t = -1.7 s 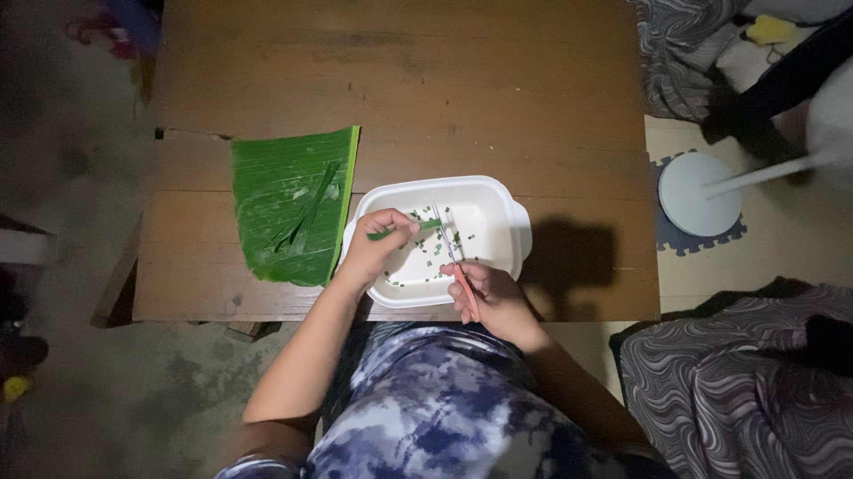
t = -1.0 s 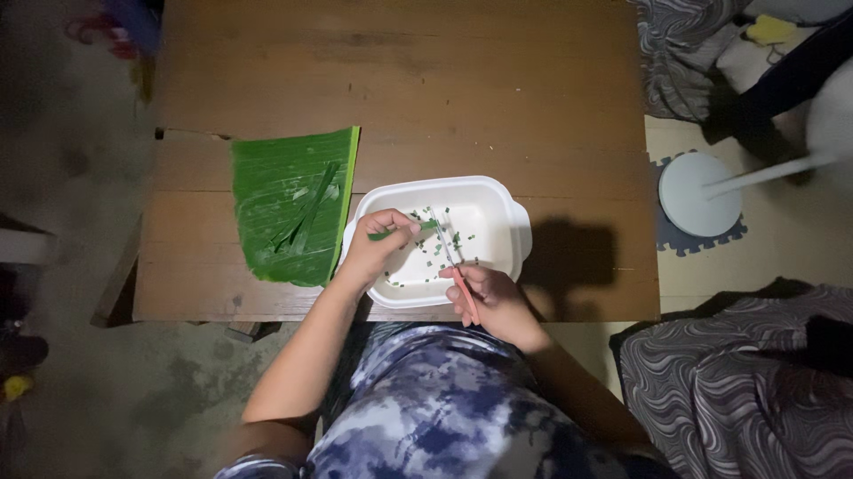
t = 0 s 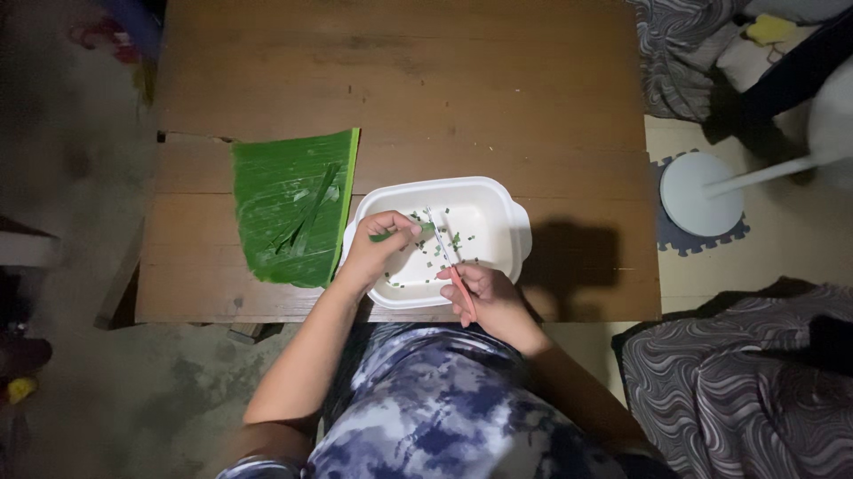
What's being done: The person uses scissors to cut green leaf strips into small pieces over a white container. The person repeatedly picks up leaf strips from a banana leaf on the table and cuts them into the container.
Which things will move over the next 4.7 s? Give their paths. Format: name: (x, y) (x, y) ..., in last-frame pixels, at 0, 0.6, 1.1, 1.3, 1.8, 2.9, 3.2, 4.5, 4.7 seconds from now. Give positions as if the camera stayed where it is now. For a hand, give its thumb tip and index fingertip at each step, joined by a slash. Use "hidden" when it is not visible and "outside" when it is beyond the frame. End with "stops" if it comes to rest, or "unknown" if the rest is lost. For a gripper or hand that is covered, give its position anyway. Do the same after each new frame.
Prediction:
scissors with red handles: (453, 269) (451, 268) (459, 263) (457, 255) (471, 244) (460, 262) stops
green leaf strip: (404, 232) (406, 235) (411, 246) (414, 259) (435, 256) (424, 222) stops
left hand: (416, 233)/(415, 237) (420, 236)/(420, 240) (425, 249)/(425, 252) (432, 268)/(430, 268) (432, 264)/(429, 266) (412, 232)/(412, 232) (418, 236)/(419, 236) stops
right hand: (443, 292)/(437, 282) (440, 289)/(436, 282) (442, 280)/(445, 272) (444, 273)/(445, 270) (459, 266)/(459, 267) (459, 284)/(445, 276) stops

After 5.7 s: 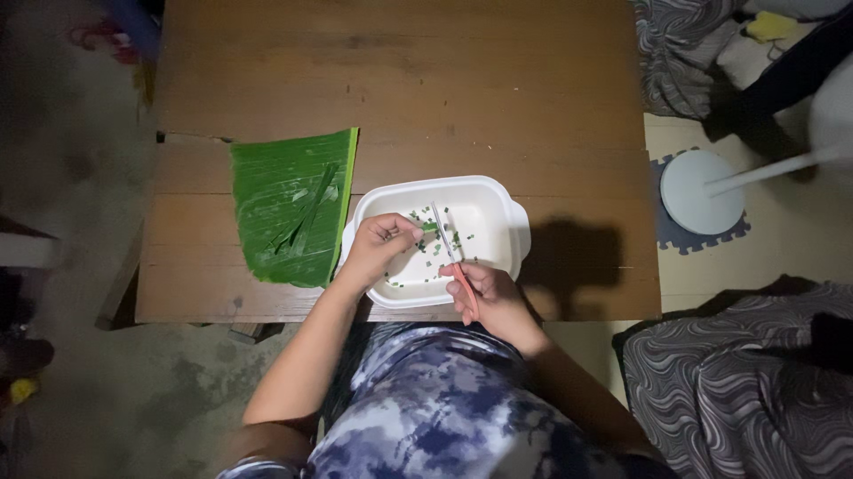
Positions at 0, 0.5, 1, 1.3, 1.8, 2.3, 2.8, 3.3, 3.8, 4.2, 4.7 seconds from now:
scissors with red handles: (454, 263) (452, 268) (451, 265) (452, 265) (452, 269) (451, 268) (464, 260) (465, 253) (480, 243) (481, 247) (458, 262)
green leaf strip: (425, 228) (425, 226) (425, 228) (424, 229) (424, 227) (426, 229) (427, 246) (438, 274) (447, 264) (430, 225) (428, 221)
left hand: (418, 237)/(419, 237) (418, 236)/(420, 236) (419, 237)/(420, 237) (419, 236)/(420, 236) (418, 235)/(420, 235) (419, 238)/(422, 238) (423, 253)/(427, 253) (432, 282)/(432, 279) (431, 268)/(430, 270) (411, 234)/(414, 234) (411, 232)/(413, 230)
right hand: (448, 284)/(440, 277) (447, 289)/(437, 283) (444, 290)/(435, 280) (444, 288)/(436, 279) (444, 292)/(438, 287) (441, 290)/(436, 284) (447, 283)/(449, 273) (445, 281)/(451, 260) (460, 273)/(464, 256) (469, 267)/(465, 253) (454, 284)/(443, 272)

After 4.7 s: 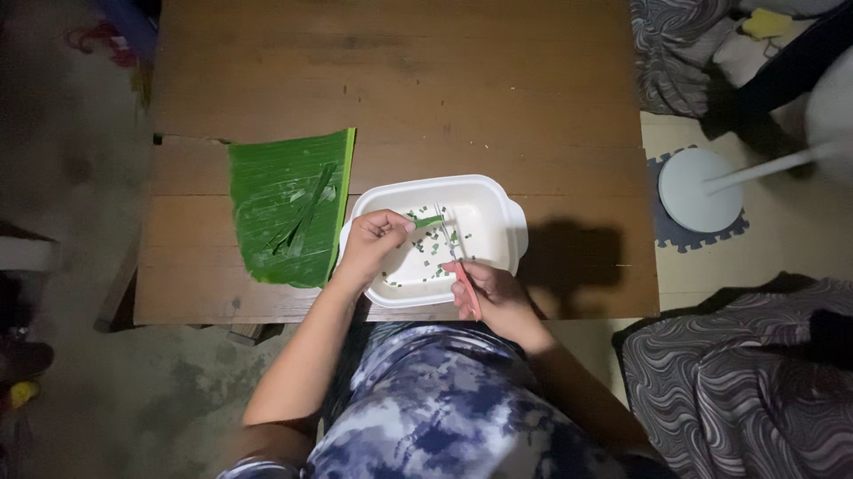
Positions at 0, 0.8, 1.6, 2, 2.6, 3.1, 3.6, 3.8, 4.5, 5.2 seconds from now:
right hand: (454, 284)/(442, 272) (456, 279)/(445, 266) (445, 283)/(437, 269) (450, 285)/(441, 271) (446, 287)/(439, 273) (442, 289)/(436, 278) (446, 286)/(438, 276) (443, 293)/(438, 281) stops

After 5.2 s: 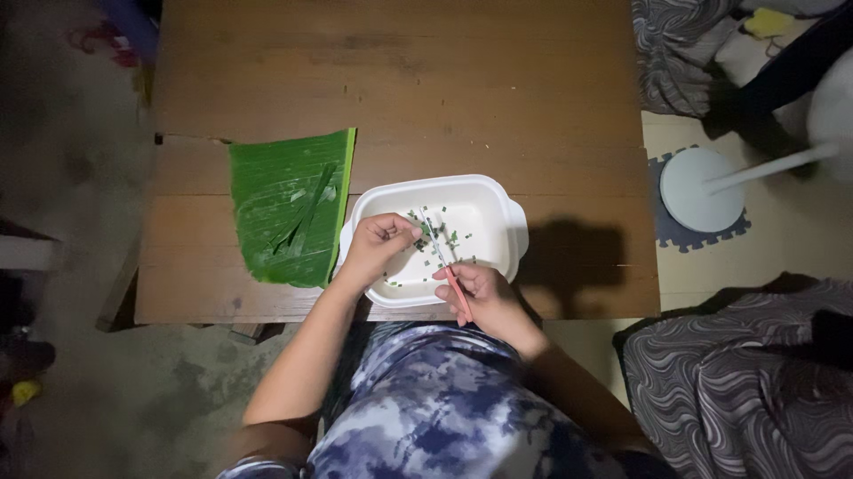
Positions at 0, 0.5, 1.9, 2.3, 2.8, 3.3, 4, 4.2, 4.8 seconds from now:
scissors with red handles: (446, 267) (449, 269) (467, 232) (464, 229) (469, 229) (467, 234) (452, 261) stops
green leaf strip: (422, 229) (423, 226) (440, 256) (441, 256) (442, 257) (437, 244) (426, 227) stops
left hand: (416, 236)/(418, 236) (416, 233)/(416, 237) (435, 263)/(431, 267) (436, 262)/(434, 264) (433, 261)/(430, 265) (422, 248)/(425, 248) (414, 234)/(415, 232) stops
right hand: (437, 292)/(433, 282) (440, 295)/(437, 286) (448, 265)/(457, 242) (447, 264)/(454, 241) (448, 262)/(458, 238) (451, 268)/(452, 241) (457, 290)/(440, 271) stops

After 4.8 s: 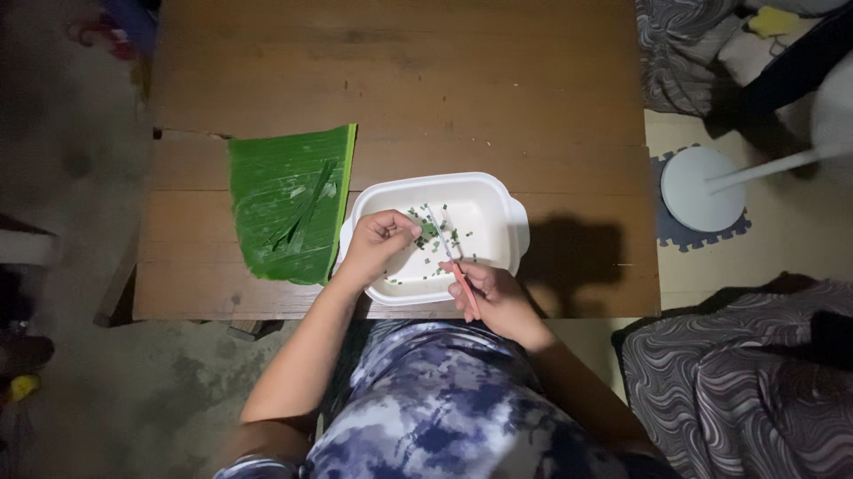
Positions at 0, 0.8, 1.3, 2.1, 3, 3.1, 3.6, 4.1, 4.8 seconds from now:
left hand: (417, 233)/(417, 234) (417, 235)/(418, 236) (417, 235)/(419, 234) (419, 238)/(422, 239) (418, 237)/(421, 237) (419, 237)/(422, 237) (419, 237)/(421, 239) (420, 239)/(422, 240) (428, 250)/(431, 245)

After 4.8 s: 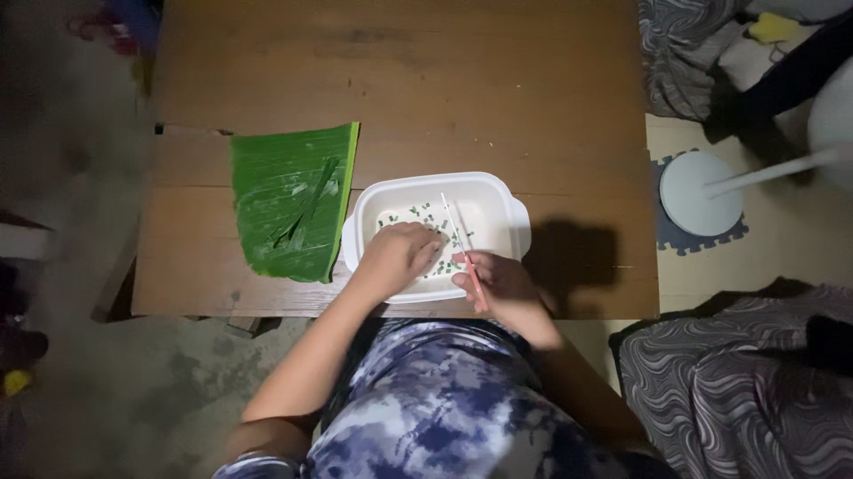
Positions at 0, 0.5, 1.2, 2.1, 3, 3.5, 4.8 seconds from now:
green leaf strip: (323, 180) (323, 180) (331, 180) (333, 186) (436, 220) (448, 226) (449, 229)
left hand: (434, 249)/(436, 244) (416, 246)/(421, 234) (340, 206)/(330, 196) (336, 197)/(330, 191) (427, 225)/(432, 227) (439, 230)/(444, 233) (440, 230)/(446, 231)
right hand: (454, 278)/(451, 262) (458, 279)/(457, 259) (453, 282)/(454, 261) (454, 285)/(456, 261) (467, 297)/(455, 281) (461, 287)/(453, 275) (459, 287)/(451, 274)

